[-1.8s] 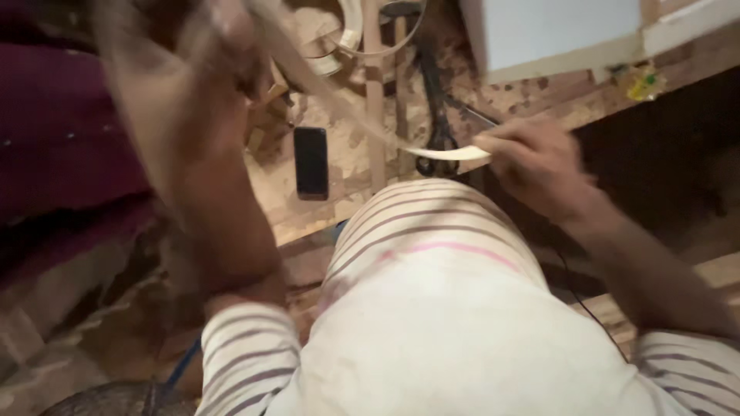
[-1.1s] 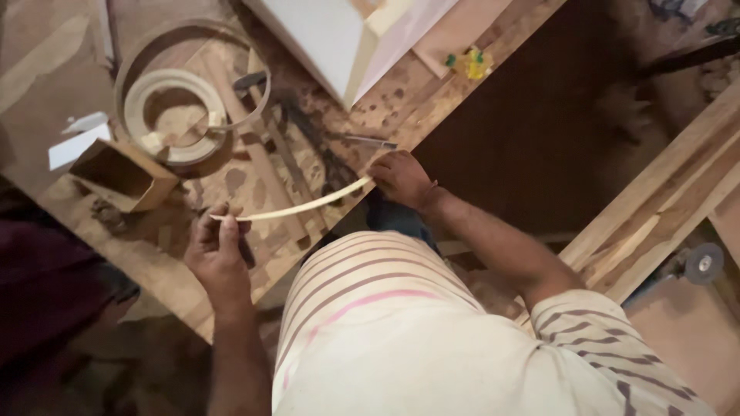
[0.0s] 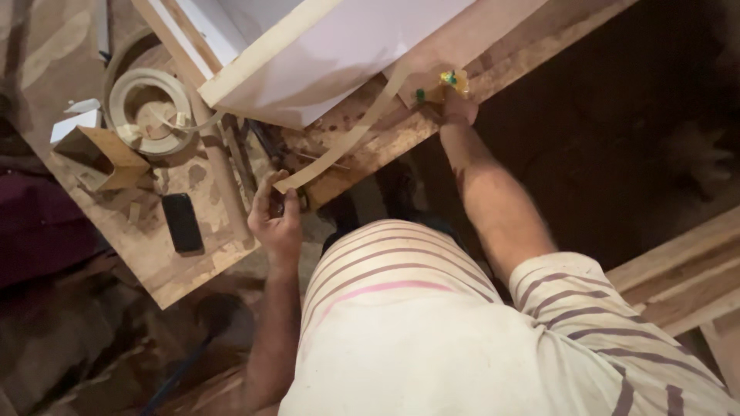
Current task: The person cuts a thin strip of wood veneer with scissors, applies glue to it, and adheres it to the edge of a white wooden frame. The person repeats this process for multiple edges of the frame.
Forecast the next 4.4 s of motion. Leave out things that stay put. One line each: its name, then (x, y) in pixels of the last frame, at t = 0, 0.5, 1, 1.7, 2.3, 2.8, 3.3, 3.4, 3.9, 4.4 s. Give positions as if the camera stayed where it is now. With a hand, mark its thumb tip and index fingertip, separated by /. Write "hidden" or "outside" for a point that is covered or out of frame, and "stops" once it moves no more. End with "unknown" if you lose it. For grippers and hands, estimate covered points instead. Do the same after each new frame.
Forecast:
long thin veneer strip: (356, 134) (374, 131) (443, 119) (469, 102) (466, 97) (466, 93) (410, 127) (405, 125) (408, 123) (418, 115)
yellow plastic glue bottle with green cap: (449, 86) (514, 63) (263, 379) outside outside outside (200, 371) (229, 341) (377, 200) (427, 126)
left hand: (292, 190)/(275, 172) (308, 182)/(296, 162) (358, 163)/(343, 136) (350, 172)/(333, 144) stops
right hand: (445, 82)/(446, 88) (548, 35)/(535, 29) (462, 90)/(469, 74) (370, 121)/(379, 90) (374, 123)/(385, 96) (379, 115)/(391, 92) (406, 101)/(413, 82) (411, 98)/(419, 81) (442, 78)/(447, 67) (462, 58)/(468, 45)

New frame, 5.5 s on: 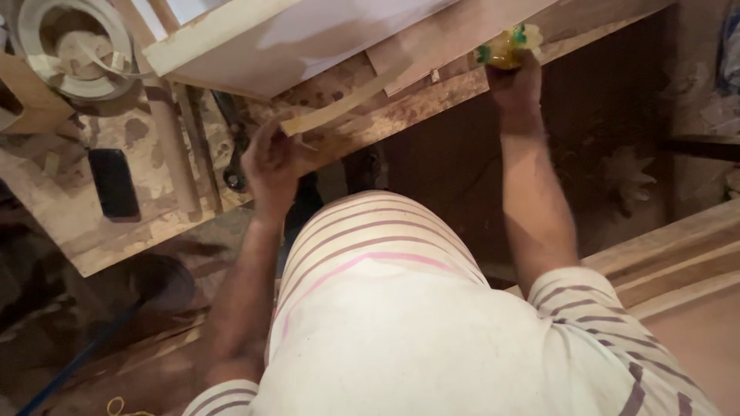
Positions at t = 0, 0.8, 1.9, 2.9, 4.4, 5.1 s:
long thin veneer strip: (376, 87) (241, 197) outside outside (402, 117) (387, 102)
yellow plastic glue bottle with green cap: (509, 47) (489, 29) hidden hidden (496, 46) (496, 46)
small flat veneer scrap (glue spreader): (51, 164) hidden hidden hidden (445, 205) (433, 172)
left hand: (296, 136)/(285, 116) (172, 270)/(141, 255) outside outside (304, 164)/(289, 140) (329, 147)/(317, 129)
right hand: (516, 42)/(510, 32) (488, 12)/(478, 13) (187, 253)/(195, 246) (88, 198)/(82, 191) (450, 201)/(452, 195) (440, 174)/(444, 170)

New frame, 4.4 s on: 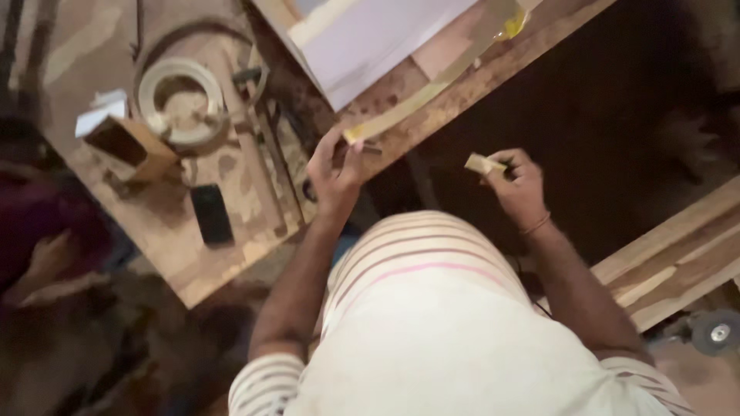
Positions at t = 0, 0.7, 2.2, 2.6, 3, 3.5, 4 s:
long thin veneer strip: (437, 87) (417, 90) (422, 71) stops
small flat veneer scrap (glue spreader): (484, 165) (468, 145) (393, 123) (398, 123) (397, 123) (412, 96) (409, 94)
left hand: (357, 141)/(343, 122) (370, 138)/(358, 123) (387, 139)/(379, 130) (387, 139)/(380, 132) (387, 137)/(380, 134) (388, 142)/(378, 133) (385, 141)/(374, 129)
right hand: (488, 166)/(488, 160) (473, 149)/(476, 145) (405, 115)/(401, 109) (403, 123)/(396, 116) (400, 125)/(395, 120) (413, 101)/(412, 96) (403, 107)/(403, 101)

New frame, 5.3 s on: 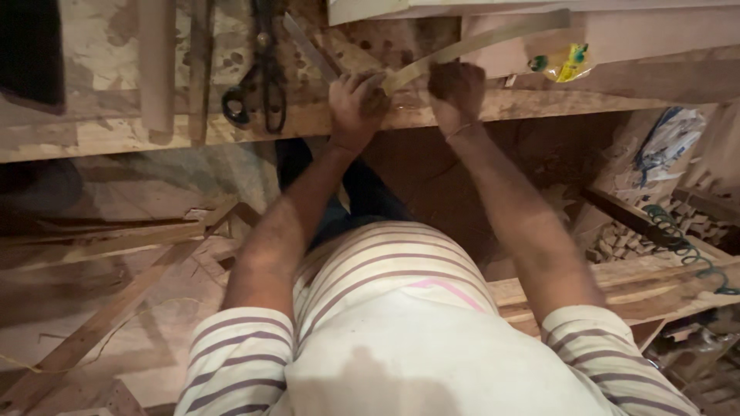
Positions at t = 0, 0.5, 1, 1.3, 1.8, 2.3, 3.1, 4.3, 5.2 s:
long thin veneer strip: (472, 44) (474, 39) (479, 44) (487, 40) (490, 43) (493, 46) (459, 54) hidden hidden
left hand: (381, 95)/(379, 75) (392, 93)/(383, 71) (410, 88)/(402, 65) (412, 87)/(403, 65) (414, 86)/(408, 60) (414, 87)/(405, 66) (414, 88)/(407, 63) (454, 73)/(446, 47) (458, 73)/(457, 52)
right hand: (439, 63)/(440, 69) (481, 53)/(482, 45) (478, 56)/(474, 46) (488, 54)/(486, 45) (494, 51)/(490, 48) (500, 55)/(498, 52) (455, 66)/(455, 59) (491, 58)/(507, 51) (481, 58)/(479, 60)

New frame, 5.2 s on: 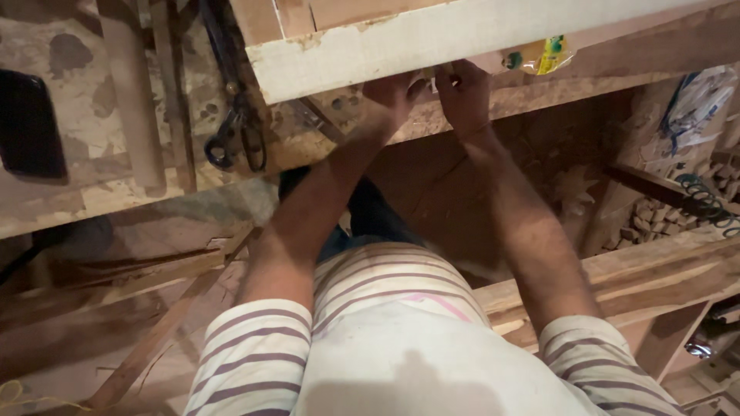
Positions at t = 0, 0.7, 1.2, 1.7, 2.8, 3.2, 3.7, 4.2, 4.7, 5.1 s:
long thin veneer strip: hidden (455, 65) (455, 62) (421, 89) hidden hidden hidden (417, 84) stops
left hand: (426, 83)/(420, 64) (413, 98)/(406, 76) (402, 105)/(395, 79) (411, 111)/(402, 79) (402, 110)/(386, 89) (403, 117)/(389, 84) (401, 112)/(392, 86) stops
right hand: (444, 67)/(442, 69) (494, 62)/(490, 64) (484, 47)/(481, 50) (456, 60)/(462, 57) (457, 61)/(466, 52) (484, 44)/(493, 41) (466, 54)/(474, 47) (496, 39)/(502, 31) (473, 48)/(479, 47) (482, 53)/(485, 52)

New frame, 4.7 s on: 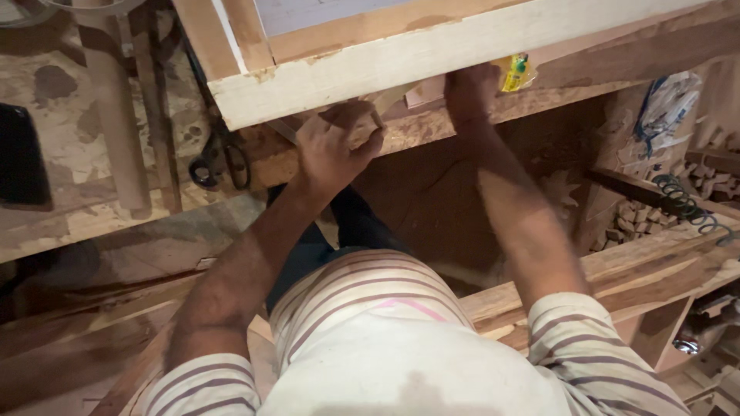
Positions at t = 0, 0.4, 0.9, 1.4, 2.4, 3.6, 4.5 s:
long thin veneer strip: (393, 97) (390, 99) (388, 103) (388, 106) (385, 105) (422, 80) (479, 141)
small flat veneer scrap (glue spreader): hidden hidden hidden hidden hidden (447, 94) (563, 137)
left hand: (378, 126)/(368, 107) (376, 123)/(365, 103) (377, 124)/(365, 98) (375, 124)/(363, 100) (372, 126)/(360, 99) (353, 129)/(338, 110) (322, 152)/(300, 120)
right hand: (449, 63)/(455, 61) (458, 67)/(461, 66) (468, 51)/(479, 46) (472, 54)/(482, 53) (452, 69)/(457, 55) (451, 101)/(448, 97) (568, 140)/(573, 130)

